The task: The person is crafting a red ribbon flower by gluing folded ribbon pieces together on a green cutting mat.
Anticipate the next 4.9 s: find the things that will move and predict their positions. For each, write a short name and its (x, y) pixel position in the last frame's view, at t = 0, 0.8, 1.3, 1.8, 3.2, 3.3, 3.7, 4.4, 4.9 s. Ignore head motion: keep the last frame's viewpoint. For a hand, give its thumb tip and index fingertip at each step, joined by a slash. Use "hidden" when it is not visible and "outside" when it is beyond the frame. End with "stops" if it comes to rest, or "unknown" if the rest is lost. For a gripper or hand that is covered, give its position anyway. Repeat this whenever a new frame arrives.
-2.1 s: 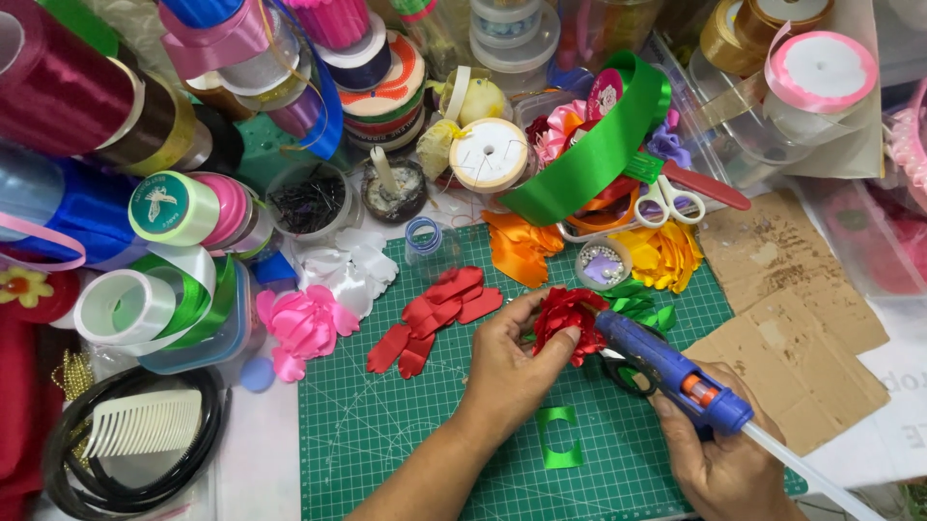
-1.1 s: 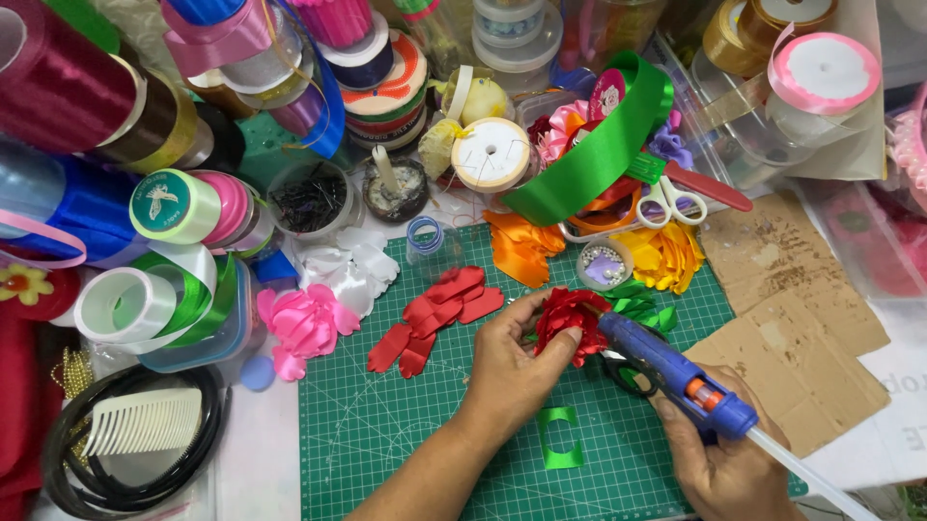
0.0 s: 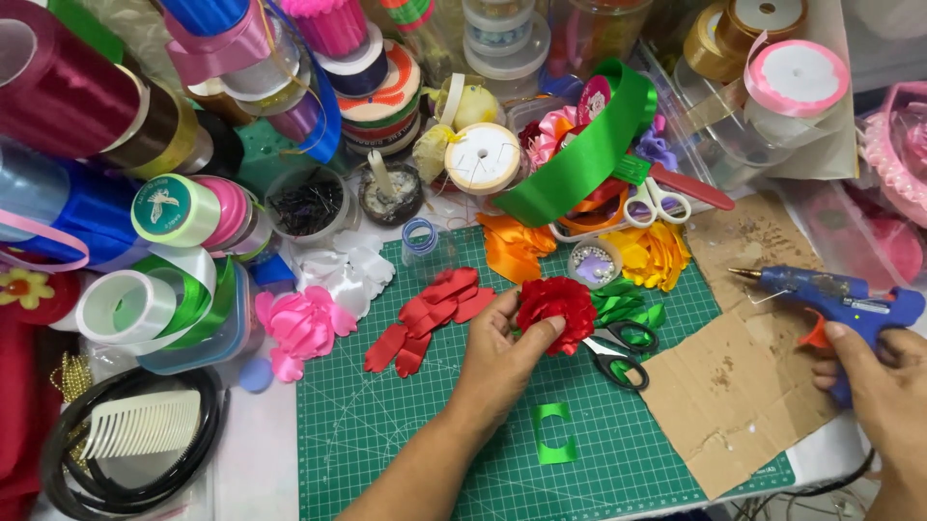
blue hot glue gun: (844, 308) (787, 321) stops
left hand: (562, 321)/(558, 292) (556, 314)/(547, 278) (559, 317)/(539, 273) (567, 323)/(549, 281) (565, 322)/(548, 280) (566, 323)/(547, 280) (565, 321)/(546, 277) (565, 321)/(542, 273) (565, 324)/(549, 277)
right hand: (833, 323)/(831, 343) (794, 312)/(800, 314) (577, 302)/(570, 296) (577, 293)/(574, 283) (575, 301)/(567, 304) (575, 301)/(567, 304) (582, 296)/(566, 302) (581, 298)/(565, 299) (575, 304)/(560, 305)

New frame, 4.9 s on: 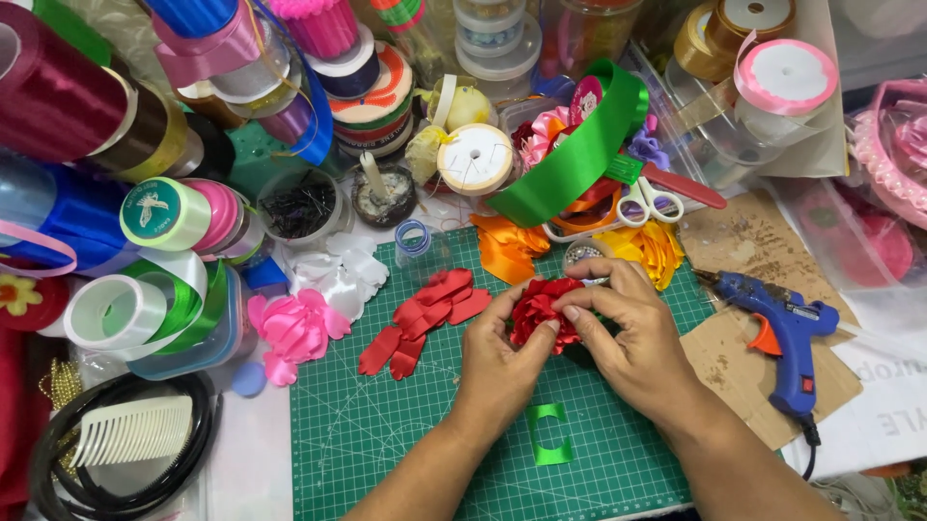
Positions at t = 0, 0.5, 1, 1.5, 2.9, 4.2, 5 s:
red ribbon flower: (545, 313) (545, 313) (558, 318) (553, 318) (538, 320) (542, 329) (556, 327)
left hand: (558, 323)/(542, 276) (558, 322)/(542, 278) (567, 330)/(549, 280) (565, 333)/(552, 285) (502, 289)/(548, 274) (516, 296)/(551, 281) (535, 316)/(546, 274)
right hand: (568, 303)/(553, 304) (569, 301)/(553, 304) (599, 289)/(588, 245) (573, 309)/(572, 302) (587, 300)/(582, 285) (563, 315)/(560, 311) (572, 303)/(568, 298)

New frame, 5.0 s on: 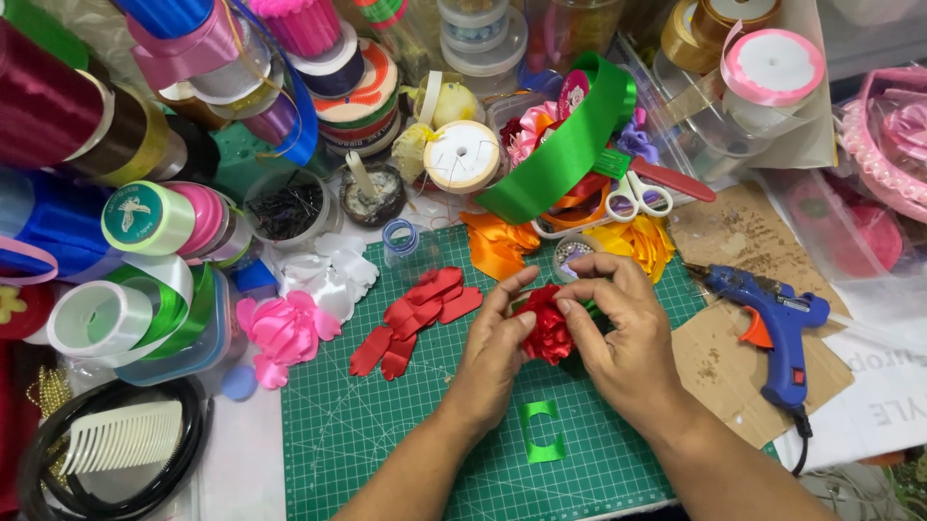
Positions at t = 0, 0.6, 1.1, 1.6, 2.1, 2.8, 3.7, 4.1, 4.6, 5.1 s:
red ribbon flower: (546, 324) (534, 330) (536, 341) (538, 346) (537, 344) (534, 335) (537, 333) (534, 333) (541, 319) (543, 325)
left hand: (525, 313)/(536, 271) (509, 299)/(545, 276) (524, 308)/(560, 289) (527, 323)/(564, 294) (528, 321)/(555, 287) (520, 316)/(550, 280) (511, 301)/(547, 283) (507, 296)/(547, 283) (512, 296)/(543, 279) (559, 330)/(549, 294)
right hand: (561, 300)/(557, 295) (552, 314)/(543, 303) (557, 318)/(534, 304) (561, 322)/(535, 322) (561, 323)/(539, 326) (547, 317)/(541, 312) (569, 301)/(538, 312) (555, 316)/(552, 312) (562, 304)/(559, 302) (570, 291)/(569, 289)

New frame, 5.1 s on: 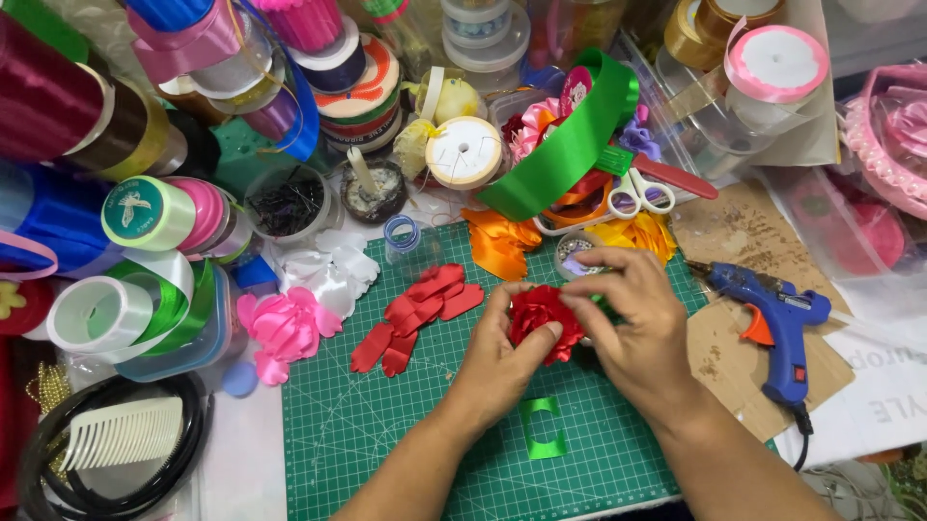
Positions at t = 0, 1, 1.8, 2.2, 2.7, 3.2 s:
red ribbon flower: (545, 321) (533, 303) (533, 303) (532, 303) (530, 311) (541, 317)
left hand: (560, 327)/(551, 291) (544, 304)/(526, 272) (540, 298)/(529, 273) (539, 298)/(525, 272) (546, 297)/(544, 283) (550, 311)/(540, 291)
right hand: (572, 287)/(571, 286) (555, 295)/(563, 291) (558, 313)/(559, 315) (556, 318)/(558, 311) (554, 325)/(553, 295) (549, 323)/(546, 302)

